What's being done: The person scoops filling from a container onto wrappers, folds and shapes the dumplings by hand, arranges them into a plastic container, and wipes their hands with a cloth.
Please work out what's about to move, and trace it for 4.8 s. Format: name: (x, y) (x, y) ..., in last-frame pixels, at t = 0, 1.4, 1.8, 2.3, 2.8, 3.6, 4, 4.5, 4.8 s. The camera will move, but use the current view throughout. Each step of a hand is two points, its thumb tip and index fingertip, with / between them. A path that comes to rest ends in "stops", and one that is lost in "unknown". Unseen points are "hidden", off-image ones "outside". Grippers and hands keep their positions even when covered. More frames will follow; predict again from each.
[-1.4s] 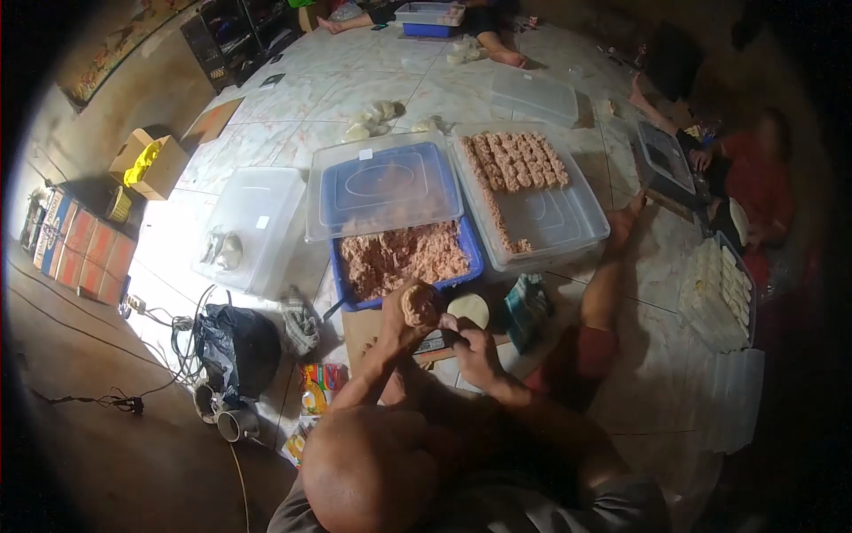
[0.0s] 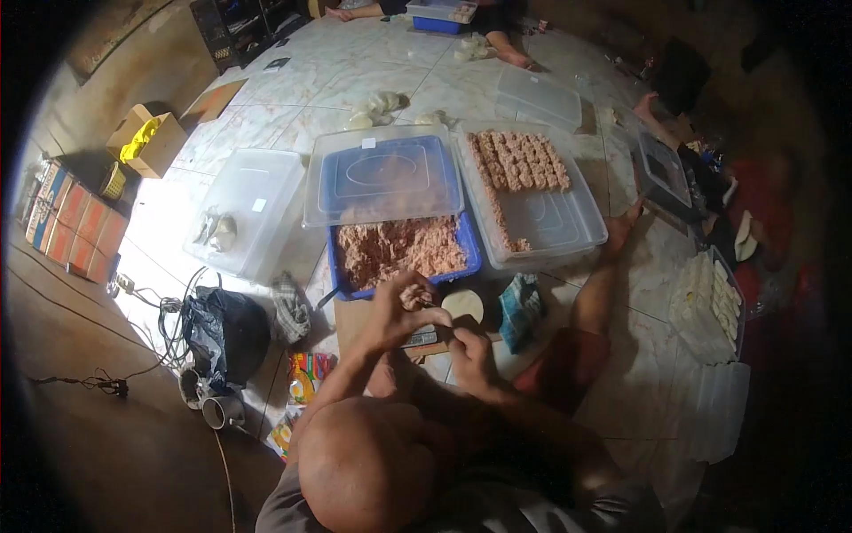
silver fork: (446, 330) (457, 303) (451, 296) (443, 320) (455, 316) (464, 294) (447, 282) (443, 254) (451, 260)
dumpling wrapper with filling: (417, 296) (393, 305) (402, 301) (413, 308) (411, 305) (415, 301) (405, 291) (452, 273) (530, 215)
left hand: (447, 319)/(428, 284) (418, 315)/(405, 305) (418, 315)/(405, 300) (428, 321)/(422, 302) (426, 332)/(426, 305) (434, 309)/(425, 293) (430, 312)/(416, 285) (415, 294)/(415, 278) (457, 336)/(453, 326)
right hand: (448, 338)/(448, 331) (467, 321)/(468, 321) (455, 304)/(455, 308) (460, 330)/(460, 324) (466, 321)/(464, 320) (477, 314)/(476, 313) (467, 281)/(469, 286) (447, 281)/(450, 250) (526, 206)/(525, 196)

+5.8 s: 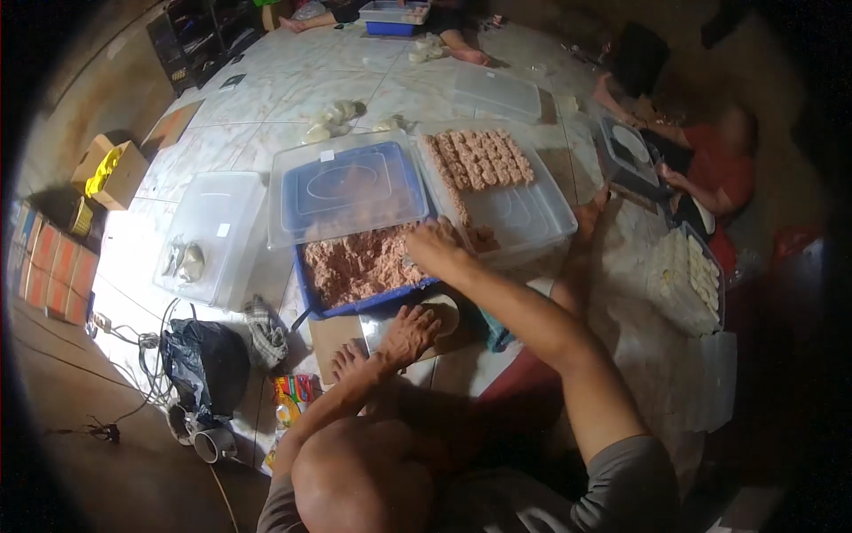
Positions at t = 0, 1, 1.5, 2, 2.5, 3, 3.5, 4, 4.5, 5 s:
silver fork: (410, 264) (404, 256) (437, 224) (416, 244) (401, 293) (406, 313) (414, 291) (417, 263) (404, 280) (429, 284)
dumpling wrapper with filling: hidden (411, 358) (400, 356) (387, 329) (368, 283) (371, 292) (384, 305) (379, 311) (372, 310) (375, 305)
left hand: (431, 339)/(437, 321) (409, 350)/(382, 333) (404, 343)/(400, 335) (341, 307)/(385, 302) (326, 271)/(364, 250) (328, 266)/(380, 255) (343, 269)/(396, 274) (336, 270)/(394, 271) (328, 275)/(381, 264) (318, 283)/(376, 276)
right hand: (413, 254)/(416, 252) (409, 242)/(413, 243) (419, 251)/(413, 250) (412, 246)/(413, 245) (413, 306)/(404, 300) (442, 315)/(436, 314) (444, 300)/(441, 293) (436, 279)/(436, 276) (419, 300)/(417, 289) (453, 302)/(444, 293)

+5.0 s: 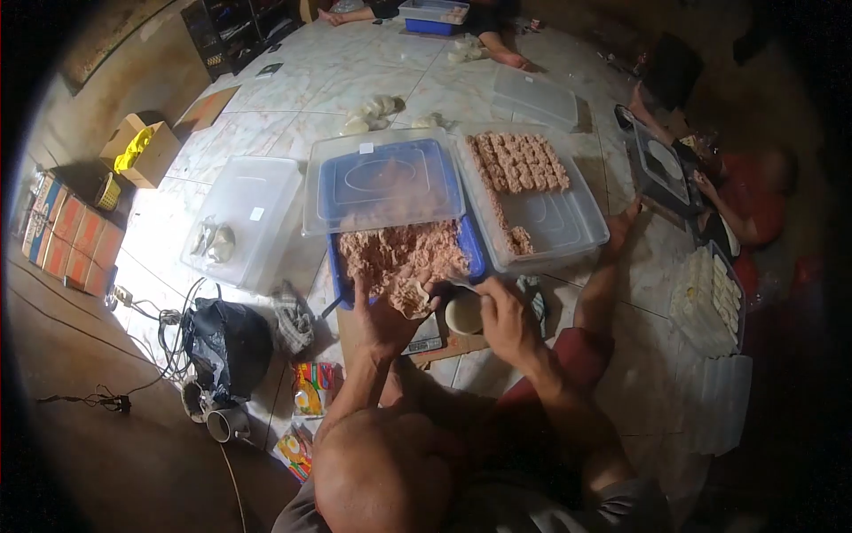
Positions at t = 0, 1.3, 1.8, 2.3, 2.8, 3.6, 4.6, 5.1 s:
silver fork: (461, 282) (468, 294) (471, 290) (471, 299) (488, 266) (487, 295) (477, 317) (450, 332)
dumpling wrapper with filling: (409, 298) (437, 327) (425, 325) (405, 331) (398, 349) (412, 342) (416, 289) (418, 299)
left hand: (354, 273)/(412, 270) (415, 280)/(443, 287) (385, 274)/(444, 284) (374, 295)/(418, 307) (368, 315)/(406, 325) (390, 315)/(419, 318) (431, 287)/(425, 278) (444, 310)/(432, 301)
right hand: (487, 301)/(479, 292) (467, 319)/(467, 313) (480, 311)/(484, 309) (487, 320)/(485, 318) (510, 279)/(507, 270) (505, 310)/(504, 313) (475, 332)/(464, 331) (458, 347)/(454, 347)

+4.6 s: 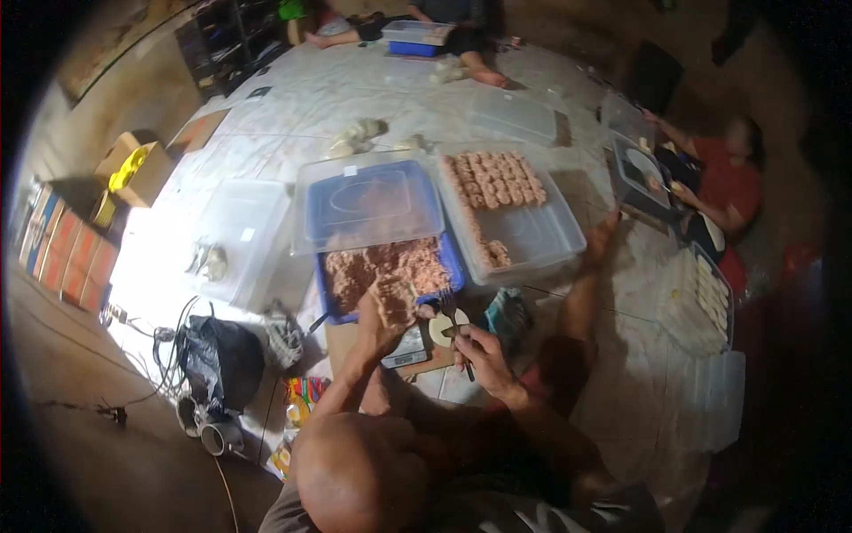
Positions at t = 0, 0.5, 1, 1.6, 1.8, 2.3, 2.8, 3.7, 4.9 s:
silver fork: (455, 326) (433, 342) (439, 354) (458, 338) (464, 332) (437, 339) (443, 333) (448, 327) (429, 261)
dumpling wrapper with filling: (395, 301) (399, 311) (399, 321) (409, 326) (386, 320) (402, 315) (399, 326) (402, 332) (403, 334)
left hand: (409, 299)/(404, 291) (422, 320)/(412, 313) (427, 328)/(406, 303) (444, 340)/(423, 319) (419, 333)/(399, 310) (438, 325)/(410, 302) (423, 340)/(408, 323) (424, 348)/(411, 323) (428, 355)/(411, 323)
right hand: (454, 340)/(444, 340) (439, 356)/(435, 356) (443, 363)/(438, 366) (440, 359)/(436, 358) (469, 350)/(462, 347) (450, 348)/(446, 342) (461, 342)/(456, 337) (468, 347)/(465, 344) (455, 282)/(442, 267)

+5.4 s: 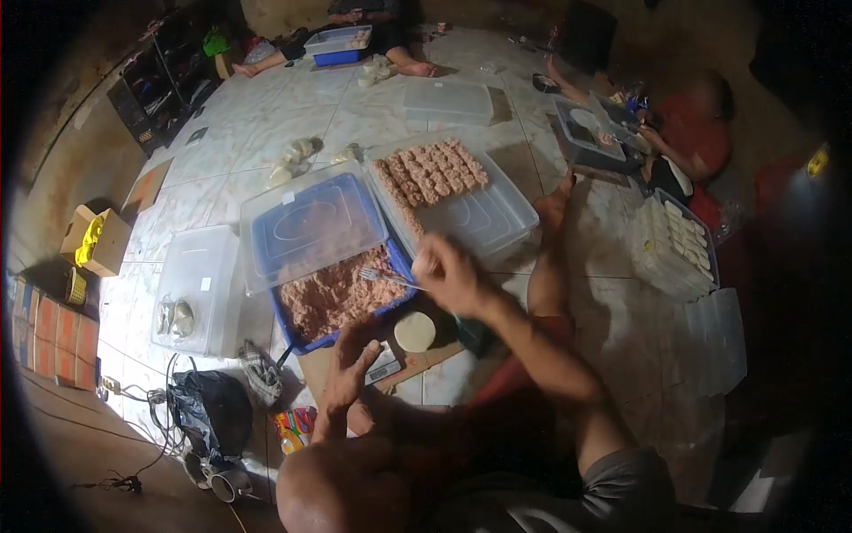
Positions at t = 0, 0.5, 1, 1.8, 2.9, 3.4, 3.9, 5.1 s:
silver fork: (389, 278) (389, 278) (389, 278) (304, 283) (426, 328) (366, 262) (315, 222) (335, 224)
dark-handled fork: (285, 354) (285, 354) (285, 354) (285, 354) (283, 353) (268, 329) (283, 315) (310, 302)
dumpling wrapper with filling: (423, 268) (436, 227) stops
dumpling wrapper with filling: hidden hidden hidden (396, 331) (278, 391) (263, 396) (303, 387) (330, 394)
left hand: (378, 343)/(373, 320) (394, 365)/(391, 354) (400, 362)/(395, 347) (422, 349)/(418, 333) (285, 354)/(271, 361) (249, 354)/(260, 369) (276, 354)/(293, 363) (315, 388)/(320, 380)
right hand: (420, 267)/(424, 250) (427, 218)/(439, 231) (418, 201)/(425, 194) (322, 275)/(312, 271) (445, 332)/(445, 327) (381, 279)/(378, 265) (319, 235)/(319, 235) (319, 305)/(315, 304)

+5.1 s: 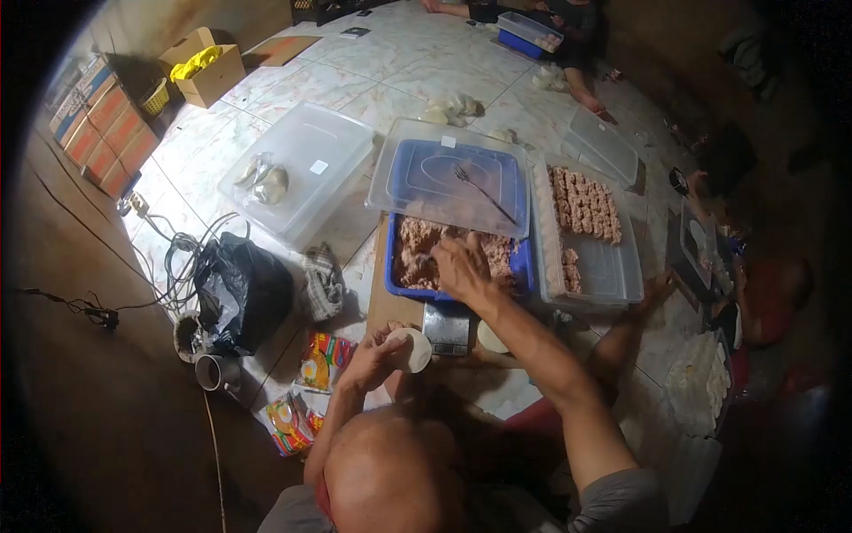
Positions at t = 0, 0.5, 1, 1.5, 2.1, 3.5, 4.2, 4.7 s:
dark-handled fork: (434, 251) (454, 265) (456, 314) (458, 321) (432, 286) (528, 305) (499, 341) (492, 351)
dumpling wrapper with filling: (410, 349) (421, 323) (435, 296) (399, 329) (401, 335) (491, 340) (469, 305) (482, 320)
left hand: (401, 336)/(406, 330) (378, 296)/(420, 302) (391, 263)/(442, 259) (364, 297)/(412, 306) (372, 302)/(419, 312) (490, 352)/(501, 319) (497, 311)/(488, 301) (505, 340)/(495, 314)
right hand: (446, 260)/(442, 256) (468, 266)/(468, 262) (473, 329)/(467, 315) (485, 322)/(479, 321) (452, 284)/(446, 278) (518, 326)/(511, 313) (508, 356)/(499, 356) (496, 360)/(487, 360)

